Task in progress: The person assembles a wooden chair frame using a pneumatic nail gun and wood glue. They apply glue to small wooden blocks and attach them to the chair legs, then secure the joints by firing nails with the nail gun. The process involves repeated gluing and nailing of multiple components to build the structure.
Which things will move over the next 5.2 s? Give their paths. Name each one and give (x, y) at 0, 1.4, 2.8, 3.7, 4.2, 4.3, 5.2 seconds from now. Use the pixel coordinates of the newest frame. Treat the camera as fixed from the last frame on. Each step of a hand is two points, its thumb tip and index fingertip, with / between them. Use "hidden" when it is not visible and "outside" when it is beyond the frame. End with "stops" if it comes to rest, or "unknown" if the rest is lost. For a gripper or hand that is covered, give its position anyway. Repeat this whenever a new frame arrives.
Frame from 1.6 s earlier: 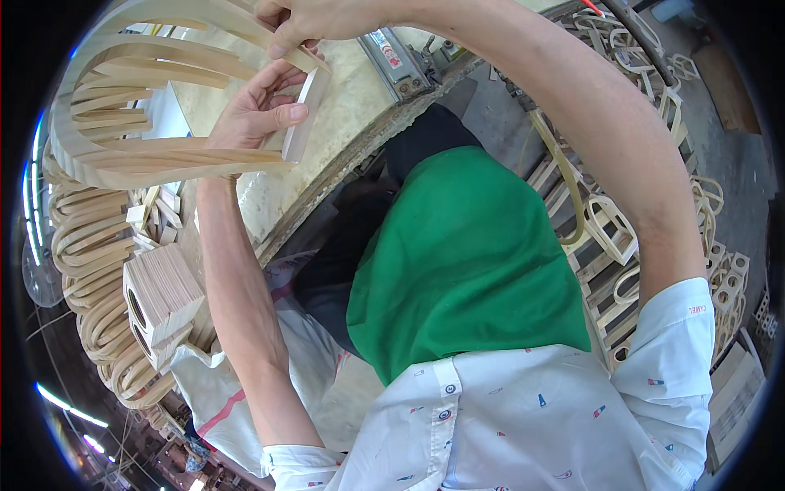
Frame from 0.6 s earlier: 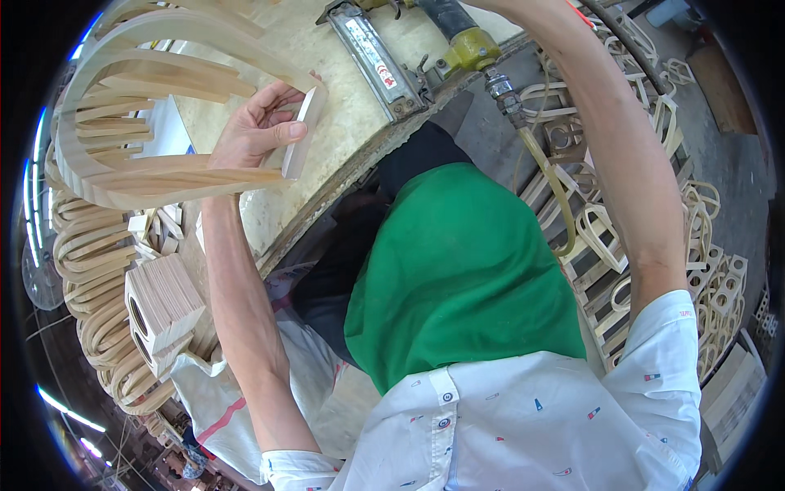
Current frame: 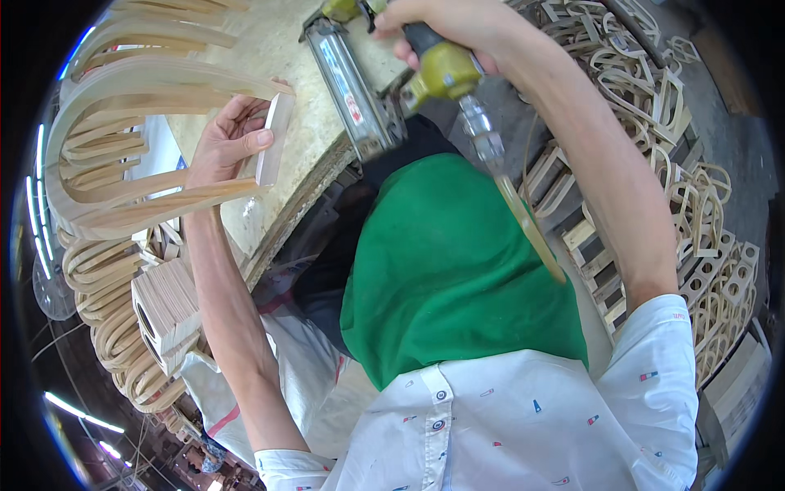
yellow-green pneumatic nail gun: (392, 55) (389, 95) (379, 117) (337, 7) (272, 35) (262, 47) (304, 33)
arched bentwood frame: (141, 141) (171, 161) (162, 158) (150, 99) (154, 97) (149, 102) (157, 128)
small pale wooden strip: (275, 139) (279, 132) (277, 137) (265, 139) (267, 157) (268, 157) (272, 138)
left hand: (271, 136)/(271, 92) (288, 124)/(292, 71) (281, 125)/(282, 76) (236, 138)/(236, 95) (213, 149)/(219, 110) (209, 151)/(216, 112) (203, 239)/(197, 220)
right hand: (379, 22)/(375, 28) (406, 109)/(354, 91) (396, 122)/(353, 107) outside (273, 6)/(274, 7) (272, 4)/(274, 7) outside

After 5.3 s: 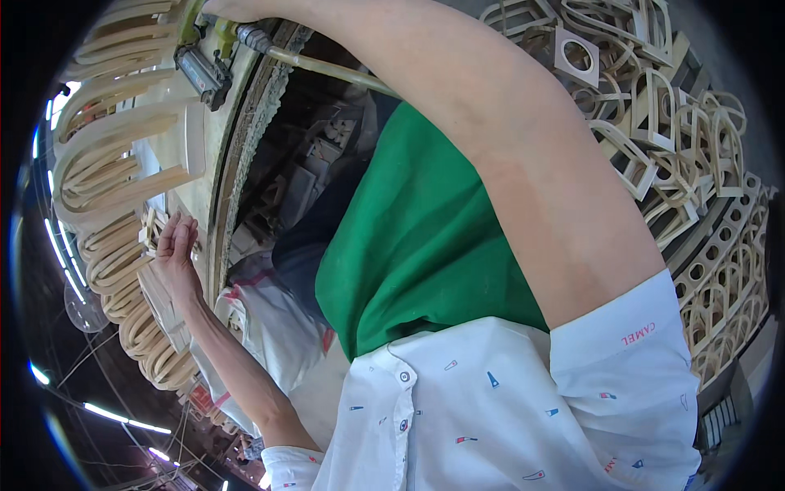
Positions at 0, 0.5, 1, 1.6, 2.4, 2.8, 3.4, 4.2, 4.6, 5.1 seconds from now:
yellow-green pneumatic nail gun: (208, 47) (213, 48) (175, 67) stops
arched bentwood frame: (120, 150) (120, 150) (120, 150) (110, 158) (111, 202) (111, 202) (120, 199) stops
small pale wooden strip: (195, 139) (195, 139) (195, 139) (195, 139) (195, 139) (195, 139) (164, 129) stops
small pale wooden strip: hidden hidden hidden hidden (210, 254) (195, 169) (205, 158) stops
left hand: (180, 226)/(178, 213) (177, 212)/(176, 210) (185, 188)/(169, 175) (189, 177)/(182, 169) (199, 240)/(198, 235) (196, 197)/(187, 180) (207, 180)/(201, 165) (216, 175)/(204, 162) stops
right hand: (204, 6)/(222, 2) outside outside (185, 159)/(182, 141) (197, 201)/(175, 199) (196, 156)/(189, 156) (207, 142)/(201, 141) (211, 146)/(204, 145) stops

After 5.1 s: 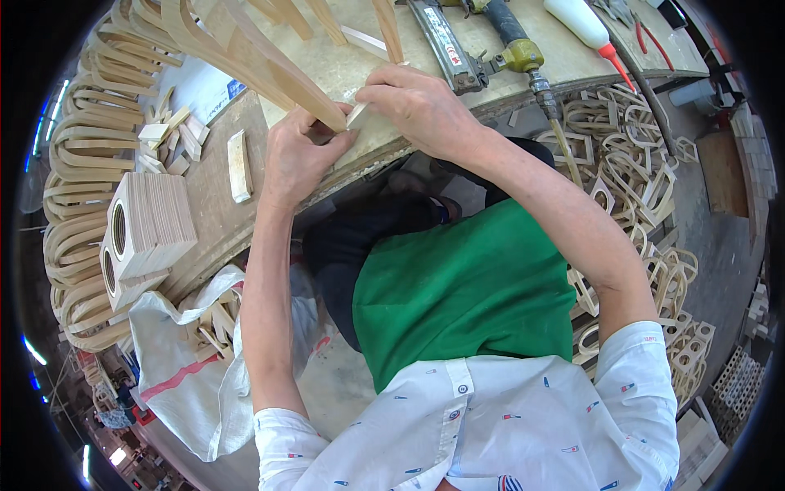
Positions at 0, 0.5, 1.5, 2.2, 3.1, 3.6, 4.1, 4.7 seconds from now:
yellow-green pneumatic nail gun: (480, 31) (480, 31) (498, 114) (427, 182) (430, 181) (430, 184) (484, 147) (507, 106)
arched bentwood frame: (276, 41) (276, 40) (280, 54) (277, 55) (273, 50) (274, 55) (274, 0) outside
small pale wooden strip: (358, 112) (359, 114) (380, 94) (381, 90) (378, 91) (379, 94) (376, 94) (383, 88)
left hand: (351, 135)/(345, 110) (353, 135)/(351, 110) (353, 131)/(352, 109) (353, 131)/(354, 104) (349, 130)/(348, 105) (352, 130)/(351, 104) (318, 94)/(324, 66) (379, 97)/(376, 43)
right hand: (377, 106)/(365, 96) (377, 106)/(364, 94) (518, 93)/(500, 100) (442, 176)/(428, 170) (443, 175)/(429, 171) (440, 176)/(428, 175) (495, 144)/(475, 142) (506, 98)/(486, 95)

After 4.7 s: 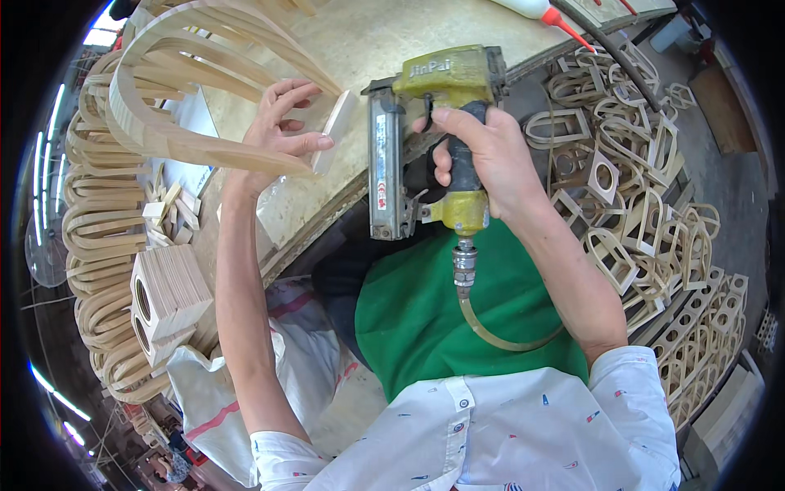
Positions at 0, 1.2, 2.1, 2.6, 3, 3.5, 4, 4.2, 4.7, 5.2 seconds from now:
yellow-green pneumatic nail gun: (435, 123) (430, 118) (442, 110) (448, 99) (457, 66) (432, 107) (458, 60) (447, 51) (428, 116) (423, 118)
arched bentwood frame: (202, 86) (206, 86) (203, 90) (196, 102) (217, 97) (224, 99) (243, 101) (250, 103) (245, 110) (250, 110)
left hand: (329, 142)/(317, 89) (327, 140)/(316, 95) (328, 127)/(325, 90) (327, 131)/(323, 97) (339, 120)/(336, 83) (339, 120)/(335, 82) (344, 117)/(340, 81) (342, 115)/(339, 80) (342, 116)/(333, 77) (342, 115)/(334, 75)
right hand: (439, 111)/(423, 113) (432, 114)/(417, 119) (441, 112)/(429, 124) (446, 108)/(436, 122) (471, 69)/(458, 75) (442, 95)/(427, 100) (454, 73)/(445, 72) (461, 105)/(439, 73) (458, 129)/(406, 102) (444, 131)/(404, 104)

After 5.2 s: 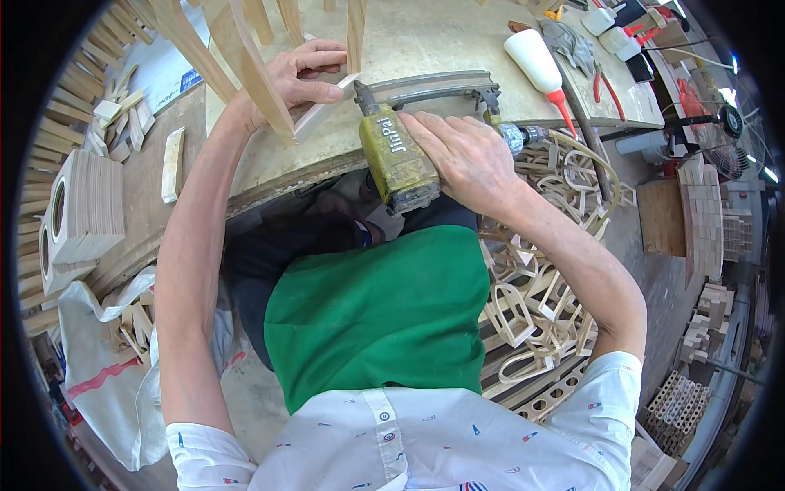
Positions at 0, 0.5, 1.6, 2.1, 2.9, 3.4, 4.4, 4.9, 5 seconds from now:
yellow-green pneumatic nail gun: (421, 131) (418, 133) (436, 66) (448, 68) (422, 46) (438, 48) stops
arched bentwood frame: (258, 47) (253, 46) outside (206, 15) (260, 4) (267, 22) (304, 38) (283, 24) (283, 17)
small pale wooden strip: hidden hidden hidden (295, 62) (297, 41) (268, 62) (295, 52) (302, 48) (303, 47)
small pale wooden strip: (325, 106) (324, 106) (330, 104) (292, 120) (308, 92) (324, 68) (345, 57) (354, 52) (355, 52)
small pale wooden strip: hidden hidden hidden hidden (173, 158) (168, 162) (314, 179) (336, 121) (334, 120)
left hand: (339, 95)/(347, 56) (338, 94)/(346, 56) (253, 127)/(248, 102) (236, 146)/(226, 126) (332, 130)/(316, 111) (180, 174)/(162, 162) (293, 215)/(284, 195) (309, 145)/(312, 114) (311, 142)/(314, 117)
right hand: (427, 150)/(408, 111) (428, 154)/(404, 119) (456, 36)/(449, 52) (464, 40)/(458, 66) (440, 31)/(454, 31) (347, 95)/(351, 68) (317, 216)/(297, 195) (358, 114)/(356, 100) (357, 113)/(352, 103)

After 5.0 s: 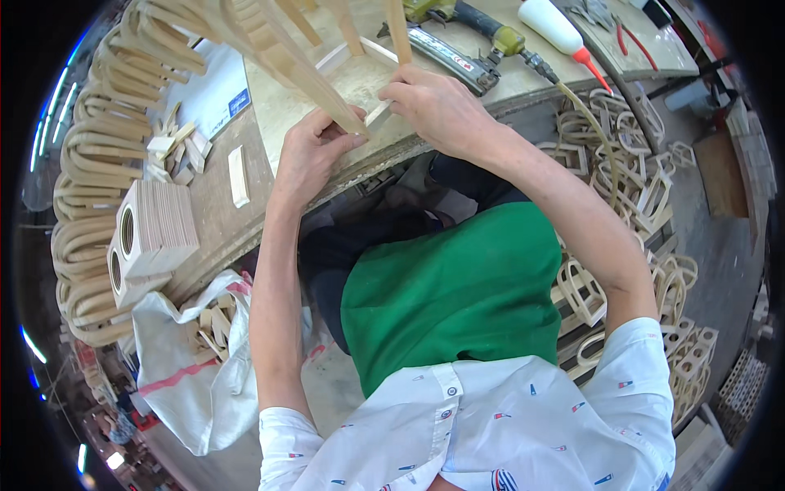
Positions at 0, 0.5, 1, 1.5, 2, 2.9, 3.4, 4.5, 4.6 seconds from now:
yellow-green pneumatic nail gun: (460, 29) (460, 29) (460, 29) (460, 29) (460, 29) (457, 28) (501, 51) (445, 172) (446, 172)
small pale wooden strip: (378, 115) (381, 114) (380, 114) (378, 111) (380, 111) (399, 97) stops
left hand: (363, 139)/(361, 116) (371, 138)/(369, 114) (375, 137)/(373, 111) (375, 135)/(375, 108) (373, 136)/(372, 115) (374, 139)/(374, 121) (373, 135)/(367, 120) (373, 133)/(372, 111) (373, 132)/(373, 111)
right hand: (399, 107)/(393, 98) (396, 106)/(390, 94) (396, 109)/(388, 95) (394, 111)/(388, 98) (395, 112)/(388, 97) (457, 3)/outside (497, 34)/(501, 45) (458, 168)/(444, 163) (456, 168)/(444, 165)

